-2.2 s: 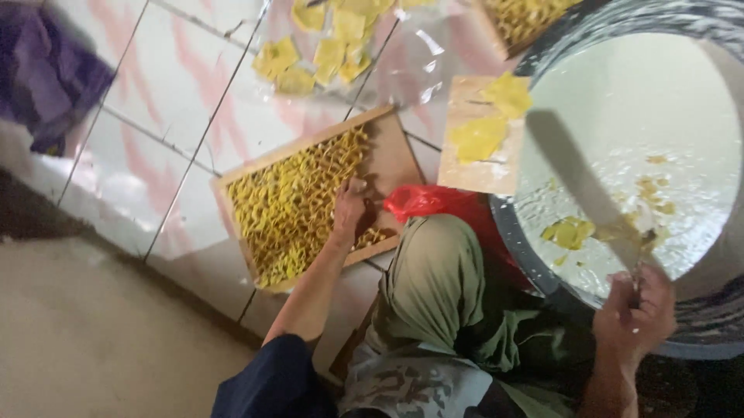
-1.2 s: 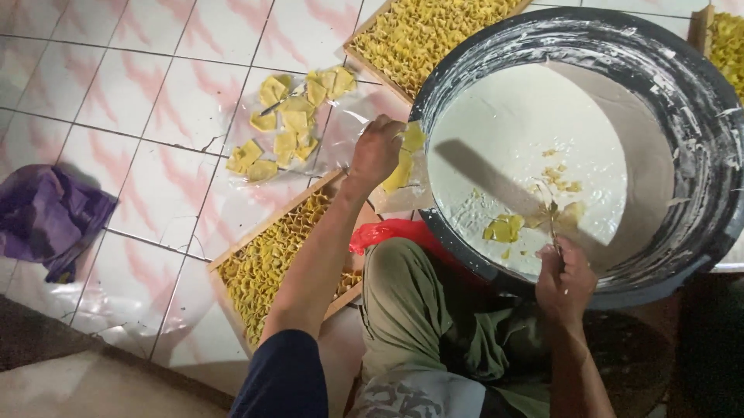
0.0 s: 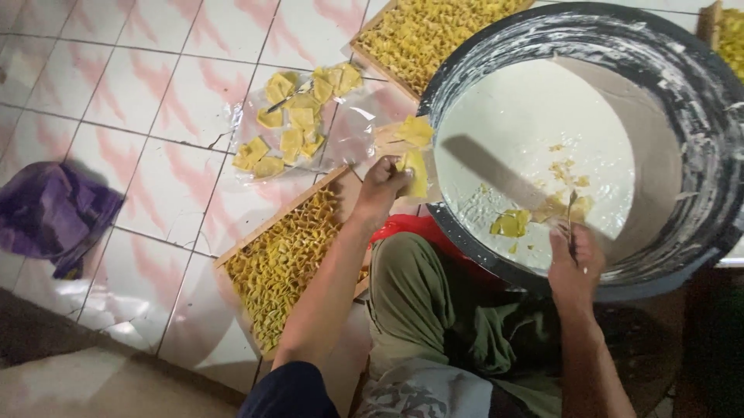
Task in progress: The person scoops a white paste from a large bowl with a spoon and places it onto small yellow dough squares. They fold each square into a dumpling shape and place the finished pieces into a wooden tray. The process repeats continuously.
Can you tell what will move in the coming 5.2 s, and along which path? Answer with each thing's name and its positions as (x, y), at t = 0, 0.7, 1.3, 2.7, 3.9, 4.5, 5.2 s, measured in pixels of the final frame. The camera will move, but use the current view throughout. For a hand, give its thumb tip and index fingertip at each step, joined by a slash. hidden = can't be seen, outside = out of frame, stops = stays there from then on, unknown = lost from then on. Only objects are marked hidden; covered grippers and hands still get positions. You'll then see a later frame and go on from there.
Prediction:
metal fork: (571, 211) (532, 168) (492, 240) (531, 212) (594, 207) (593, 198) (577, 190)
yellow dough square: (414, 172) (450, 187) (430, 178) (511, 176) (550, 215) (538, 227) hidden
left hand: (407, 173)/(406, 165) (441, 171)/(441, 188) (420, 162)/(419, 172) (495, 164)/(503, 172) (537, 214)/(539, 208) (533, 224)/(530, 223) (395, 193)/(409, 182)
right hand: (560, 230)/(560, 225) (529, 195)/(523, 187) (508, 257)/(494, 243) (549, 242)/(548, 227) (563, 225)/(571, 217) (548, 228)/(578, 205) (554, 224)/(570, 200)

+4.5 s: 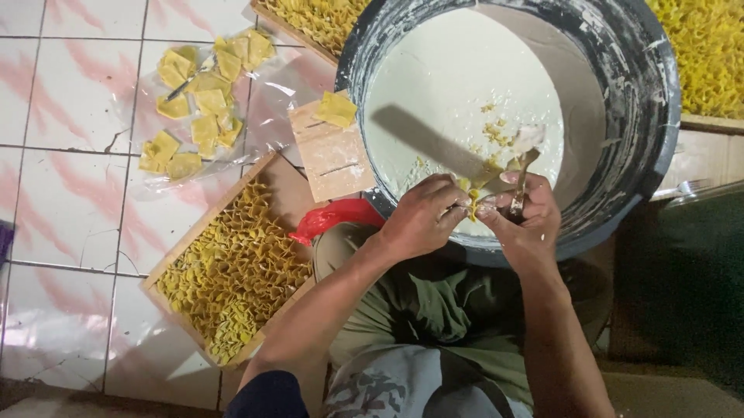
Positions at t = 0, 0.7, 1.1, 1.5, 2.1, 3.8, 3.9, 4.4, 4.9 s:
metal fork: (523, 171) (507, 163) (523, 185) (534, 200) (523, 172) hidden (567, 206) (511, 178) (498, 178)
stack of yellow dough squares: (229, 131) (229, 131) (229, 131) (229, 131) (229, 131) (224, 125) (227, 128) (194, 131) (297, 152)
left hand: (466, 207)/(463, 207) (316, 194)/(328, 180) (270, 261)/(285, 259) (296, 267)/(312, 252) (245, 216)/(237, 201) (225, 140)/(221, 139) (225, 142)/(221, 139) (194, 145)/(182, 141) (301, 154)/(290, 135)
right hand: (482, 208)/(509, 179) (488, 201)/(501, 174) (518, 207)/(522, 215) (521, 207)/(521, 224) (521, 206)/(515, 203) unknown

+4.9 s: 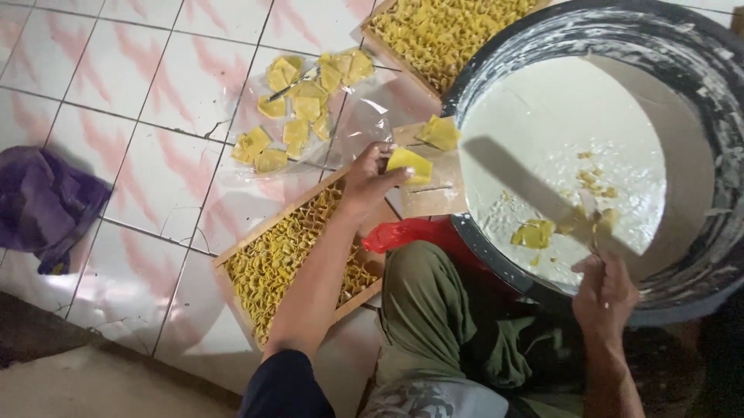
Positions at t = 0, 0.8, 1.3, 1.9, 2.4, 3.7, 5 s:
metal fork: (594, 226) (584, 229) (584, 229) (582, 231) (584, 229) (614, 199) (542, 253)
stack of yellow dough squares: (409, 166) (432, 173) (431, 167) (437, 171) (424, 168) stops
yellow dough square: hidden hidden hidden hidden (414, 163) (549, 252) (499, 185)
left hand: (408, 169)/(397, 150) (433, 169)/(423, 155) (427, 171)/(430, 170) (438, 181)/(431, 164) (402, 164)/(405, 162) (568, 239)/(559, 227) (500, 183)/(492, 169)
right hand: (597, 262)/(585, 261) (590, 265)/(583, 259) (588, 264)/(586, 252) (587, 264)/(584, 254) (590, 262)/(595, 250) (571, 242)/(574, 243) (569, 268)/(550, 264)

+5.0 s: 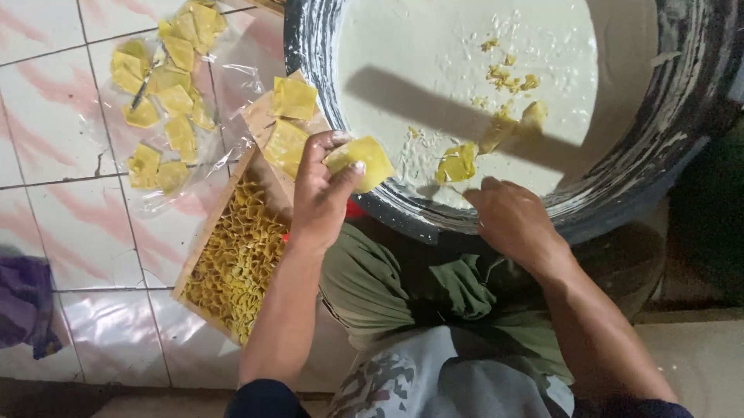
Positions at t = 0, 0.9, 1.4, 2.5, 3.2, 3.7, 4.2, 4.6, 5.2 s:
metal fork: (459, 197) (470, 191) (477, 168) (580, 160) (586, 182) (539, 155) (522, 149) (515, 141) (530, 159)
yellow dough square: (360, 163) (363, 165) (437, 129) (502, 194) (500, 211) (479, 212) (484, 209) (333, 247) (189, 283)
left hand: (358, 163)/(348, 144) (337, 154)/(349, 157) (402, 133)/(419, 131) (476, 212)/(477, 197) (493, 215)/(489, 206) (470, 214)/(481, 195) (453, 218)/(479, 223) (445, 216)/(466, 217) (187, 291)/(195, 288)
right hand: (489, 208)/(471, 206) (513, 213)/(496, 200) (502, 216)/(501, 191) (524, 188)/(531, 179) (506, 208)/(539, 165) (495, 217)/(524, 172) (499, 209)/(523, 177) (476, 208)/(509, 171) (540, 189)/(525, 195)

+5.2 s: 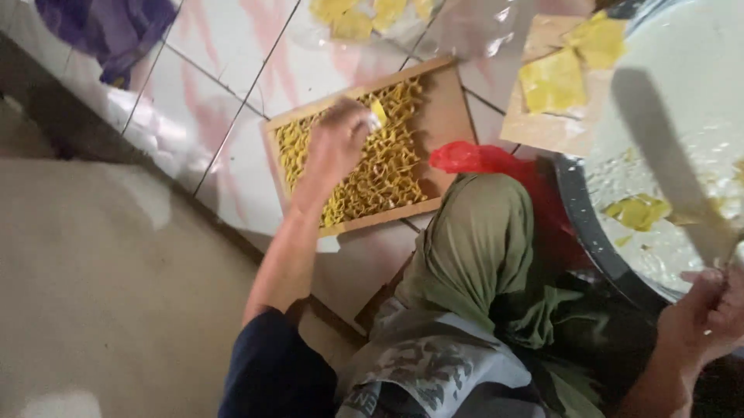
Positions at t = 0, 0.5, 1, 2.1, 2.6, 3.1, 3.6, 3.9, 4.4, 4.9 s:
metal fork: (732, 250) (731, 239) (729, 245) outside outside outside outside outside (729, 232) (642, 232)
yellow dough square: hidden hidden hidden (534, 37) (666, 187) (702, 207) (667, 144) (645, 137) (614, 131) (619, 139)
left hand: (368, 119)/(377, 122) (406, 174)/(424, 164) (419, 167)/(421, 160) (523, 26)/(522, 22) (683, 174)/(681, 172) (714, 183)/(711, 192) (672, 123)/(664, 124) (661, 118)/(657, 112) (621, 102)/(610, 108) (611, 112)/(603, 117)
right hand: (719, 280)/(689, 275) (707, 280)/(687, 276) (709, 276)/(697, 270) (714, 284)/(729, 270) outside/(726, 253) outside (739, 265)/(724, 260) outside (709, 281)/(737, 248) (657, 266)/(639, 242)

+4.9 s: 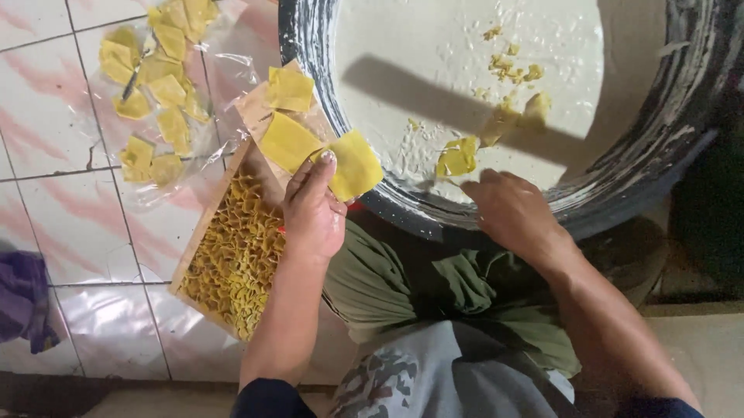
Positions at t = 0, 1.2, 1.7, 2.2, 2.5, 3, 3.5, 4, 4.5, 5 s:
metal fork: (459, 186) (482, 182) (528, 164) (559, 168) (573, 165) (590, 171) (558, 159) (563, 157) (518, 136) (480, 137)
yellow dough square: (352, 165) (441, 145) (438, 149) (485, 185) (503, 191) (499, 208) (497, 214) (514, 232) hidden hidden
left hand: (323, 157)/(327, 159) (405, 132)/(424, 131) (411, 126)/(429, 129) (464, 176)/(473, 170) (478, 212)/(478, 198) (486, 215)/(483, 213) (485, 216)/(482, 218) (496, 235)/(524, 225) (285, 207)/(291, 208) (296, 251)/(298, 243)
right hand: (488, 205)/(465, 193) (483, 206)/(484, 178) (562, 203)/(560, 194) (510, 197)/(523, 180) (529, 191)/(539, 180) (507, 210)/(549, 163) (509, 217)/(548, 166) (518, 227)/(573, 168) (508, 185)/(517, 161) (492, 166)/(481, 155)

